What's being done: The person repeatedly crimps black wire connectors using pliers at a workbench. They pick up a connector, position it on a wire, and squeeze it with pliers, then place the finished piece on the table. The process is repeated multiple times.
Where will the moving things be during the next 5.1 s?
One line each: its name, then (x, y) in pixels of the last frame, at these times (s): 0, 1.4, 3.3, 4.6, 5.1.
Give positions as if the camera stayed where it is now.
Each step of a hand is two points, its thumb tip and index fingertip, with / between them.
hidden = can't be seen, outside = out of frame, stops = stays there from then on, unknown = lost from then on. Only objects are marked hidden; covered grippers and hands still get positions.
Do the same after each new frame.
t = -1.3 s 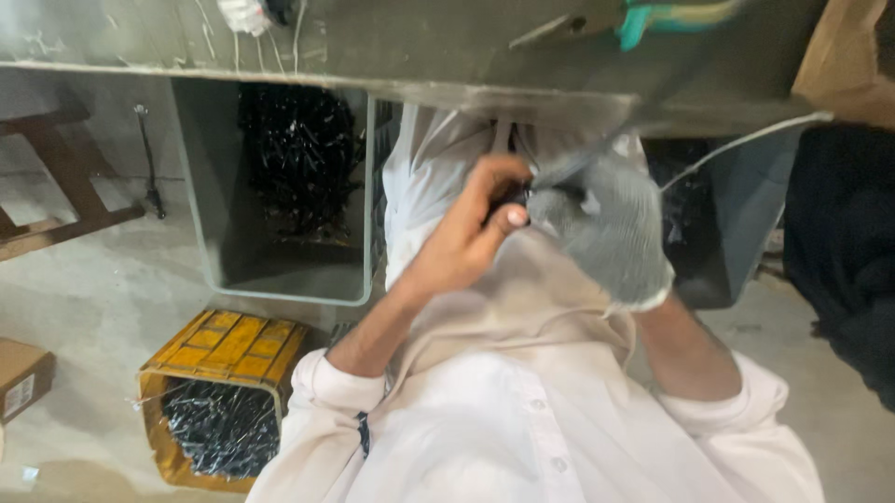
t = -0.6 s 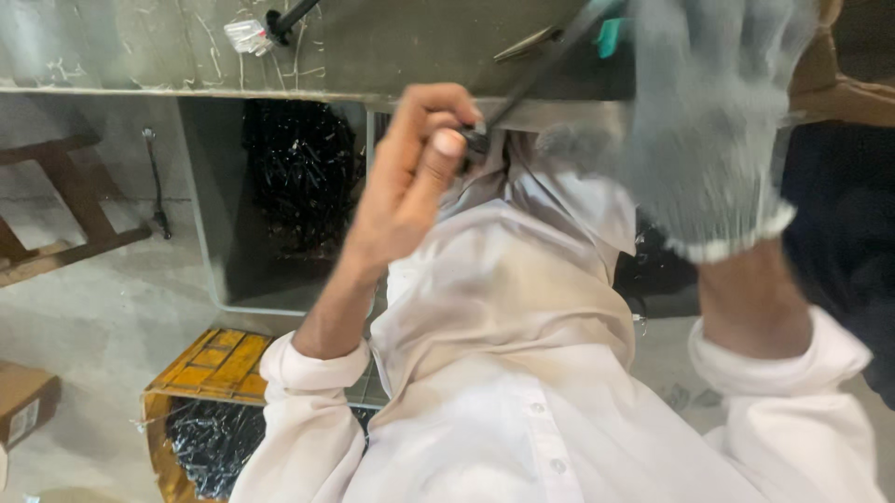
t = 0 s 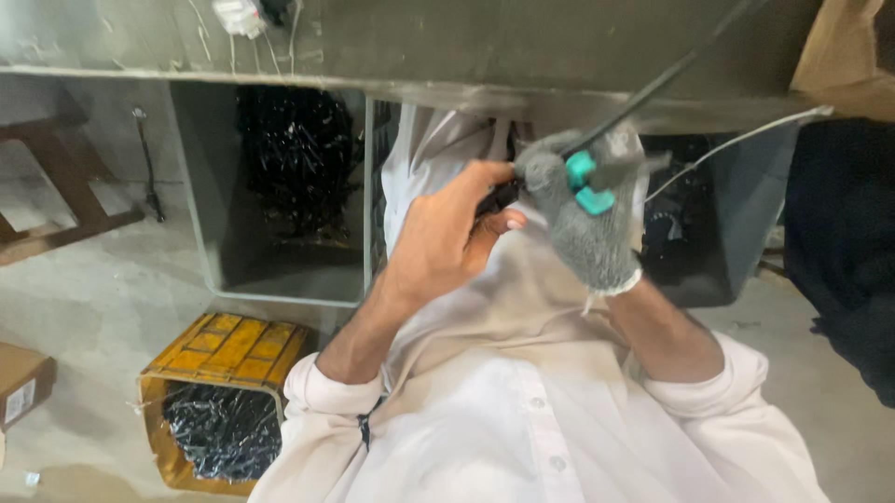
green-handled pliers: (590, 182) (536, 187) (627, 11) stops
black cable with connector: (509, 190) (495, 162) hidden hidden hidden
black cable with connector: hidden hidden hidden (568, 205) (513, 196)
left hand: (522, 218)/(506, 169) (506, 178)/(483, 133) unknown
right hand: (539, 160)/(541, 162) (508, 206)/(532, 165) (655, 59)/(679, 14) (565, 178)/(546, 179) (516, 198)/(544, 168)

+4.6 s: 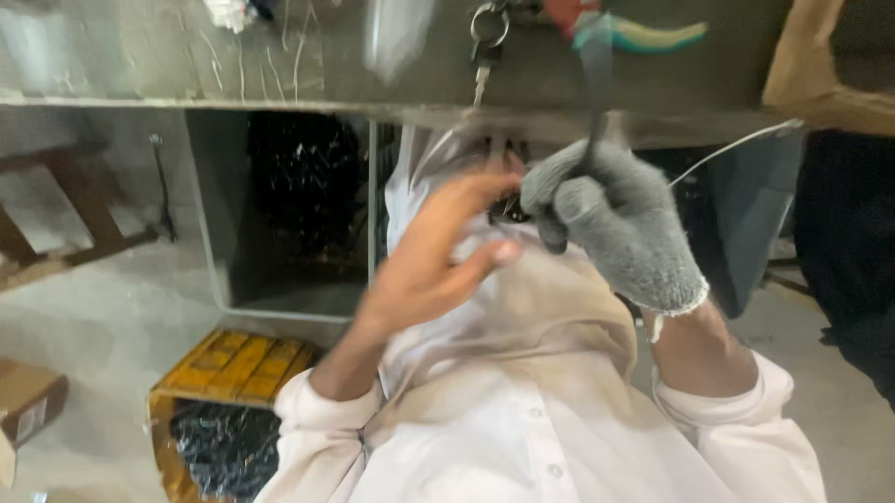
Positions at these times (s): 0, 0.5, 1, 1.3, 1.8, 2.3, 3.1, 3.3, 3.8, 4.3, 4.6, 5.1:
green-handled pliers: (608, 31) (608, 31) (608, 31) (608, 31) (638, 132) (590, 205) (550, 198) (548, 226) (530, 197) (549, 197) (559, 201) (625, 32)
black cable with connector: (557, 217) (505, 209) (513, 207) (518, 208) (461, 172) (507, 212) (495, 216) (493, 203) (487, 177) (496, 195) (502, 220) hidden
left hand: (503, 248)/(497, 177) (512, 229)/(505, 197) (522, 225)/(520, 187) (520, 219)/(523, 188) (478, 203)/(450, 146) (515, 238)/(500, 188) (500, 234)/(496, 196) (500, 221)/(487, 178) (496, 184)/(481, 151) (500, 218)/(500, 183) (504, 246)/(503, 196) (360, 208)/(329, 182)
right hand: (552, 191)/(535, 193) (508, 211)/(532, 182) (521, 217)/(540, 183) (513, 206)/(543, 183) (628, 103)/(643, 84) (540, 190)/(547, 178) (524, 214)/(532, 178) (522, 238)/(541, 207) (507, 214)/(522, 173) (518, 203)/(528, 175) (533, 207)/(539, 169) (561, 89)/(609, 14)

